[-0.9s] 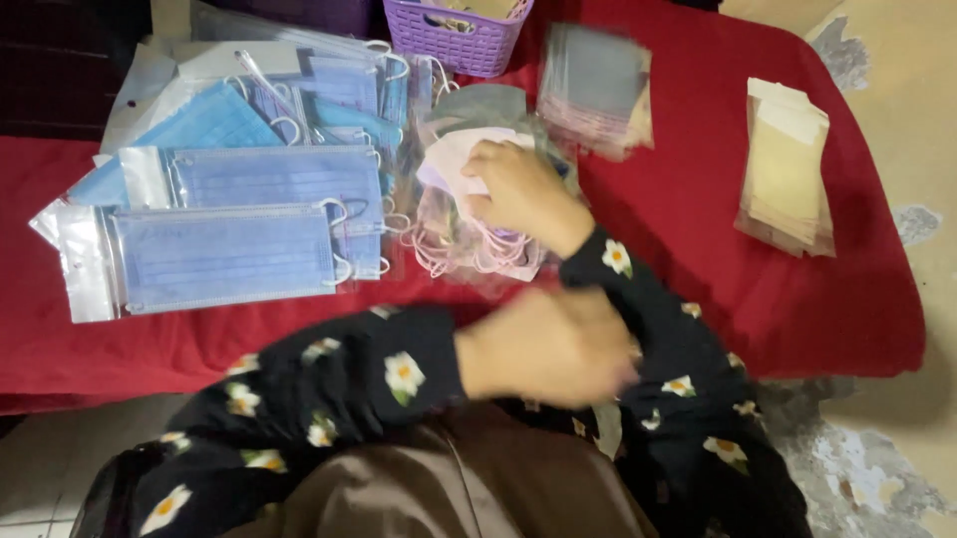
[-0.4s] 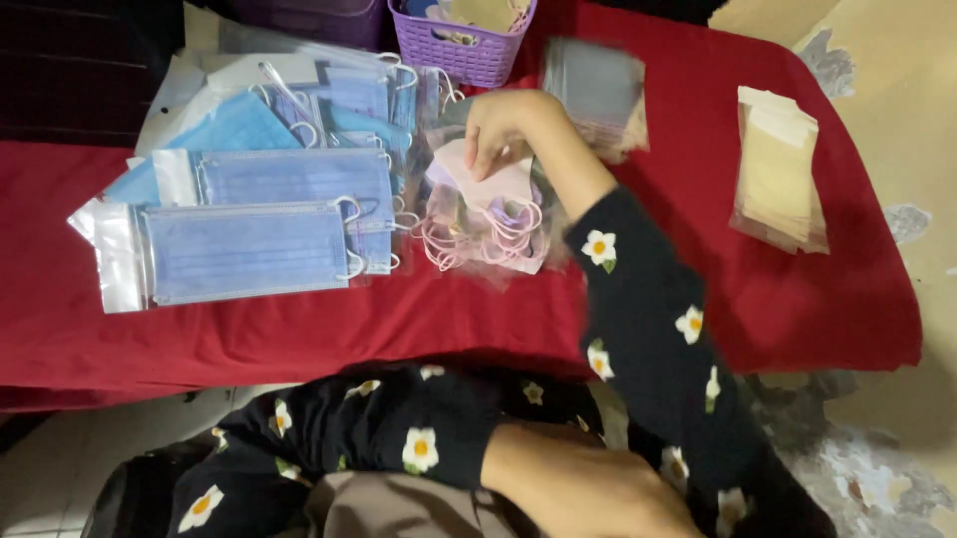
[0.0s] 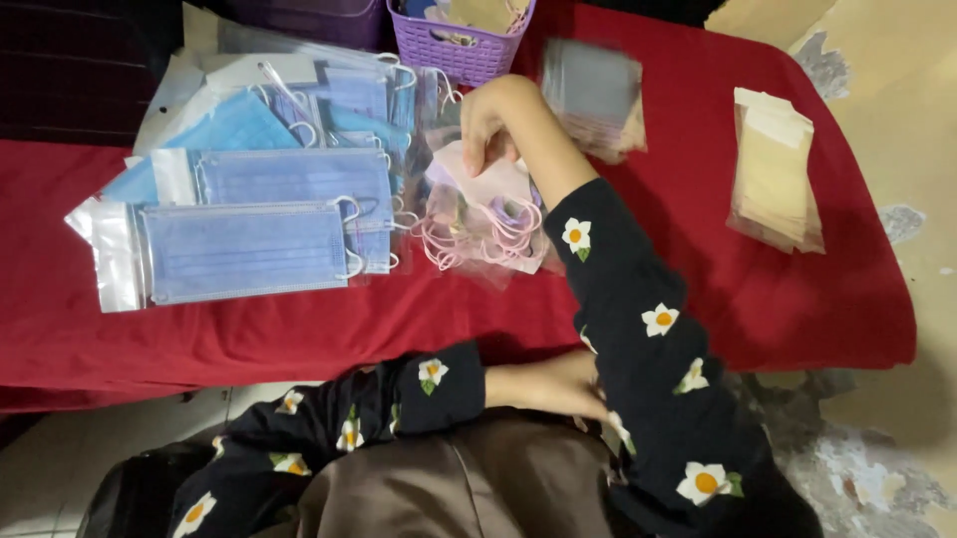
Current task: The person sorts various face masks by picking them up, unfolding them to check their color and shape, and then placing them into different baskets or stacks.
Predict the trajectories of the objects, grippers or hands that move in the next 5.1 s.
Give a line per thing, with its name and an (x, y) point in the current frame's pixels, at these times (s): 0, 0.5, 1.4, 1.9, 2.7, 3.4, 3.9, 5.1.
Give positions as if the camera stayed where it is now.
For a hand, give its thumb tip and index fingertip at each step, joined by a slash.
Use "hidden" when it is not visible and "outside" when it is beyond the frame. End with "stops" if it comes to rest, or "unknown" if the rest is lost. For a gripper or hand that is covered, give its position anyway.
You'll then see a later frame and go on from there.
mustard-yellow face mask: (486, 12) (486, 12) (486, 12) (486, 12) outside outside (471, 116) (504, 159)
clear plastic sleeve: (591, 85) (591, 85) (591, 85) (591, 85) (591, 85) (591, 85) (584, 73) (507, 135)
left hand: (629, 425)/(645, 411) (598, 379)/(588, 384) (505, 201)/(490, 185) (518, 193)/(495, 183) (521, 179)/(508, 187) (514, 162)/(503, 150) (490, 149)/(455, 107) (478, 119)/(475, 97)
right hand: (476, 177)/(474, 170) (479, 173)/(473, 178) (353, 524)/(348, 518) (360, 439)/(365, 441) outside (506, 25)/outside (564, 87)/(557, 78) (520, 112)/(512, 116)

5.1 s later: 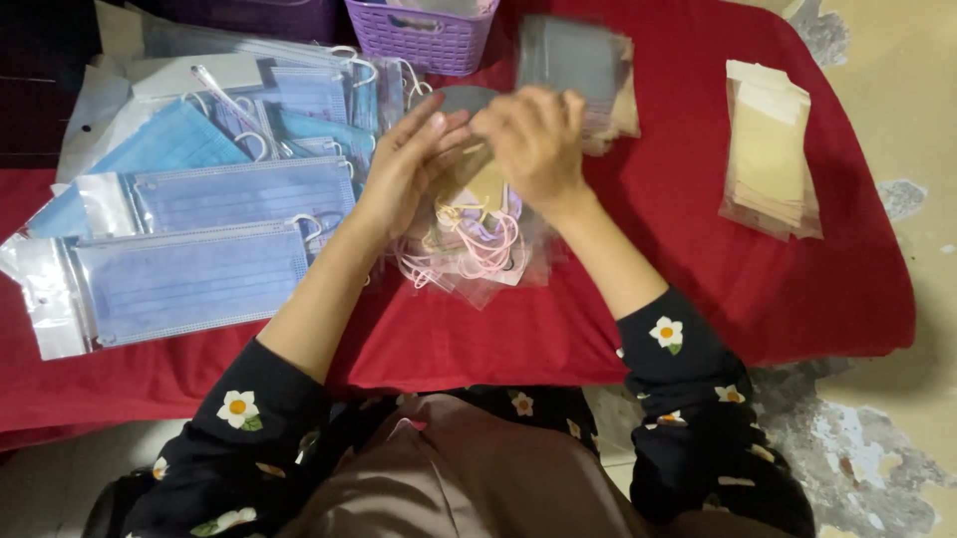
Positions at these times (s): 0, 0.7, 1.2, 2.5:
mustard-yellow face mask: (478, 173) (478, 173) (478, 173) (467, 154)
clear plastic sleeve: (476, 142) (464, 120) (464, 124) (433, 103)
left hand: (444, 123)/(441, 94) (458, 131)/(432, 78) (460, 132)/(421, 73) (408, 94)/(407, 84)
right hand: (491, 111)/(483, 115) (484, 141)/(482, 128) (508, 119)/(505, 90) (503, 149)/(518, 138)

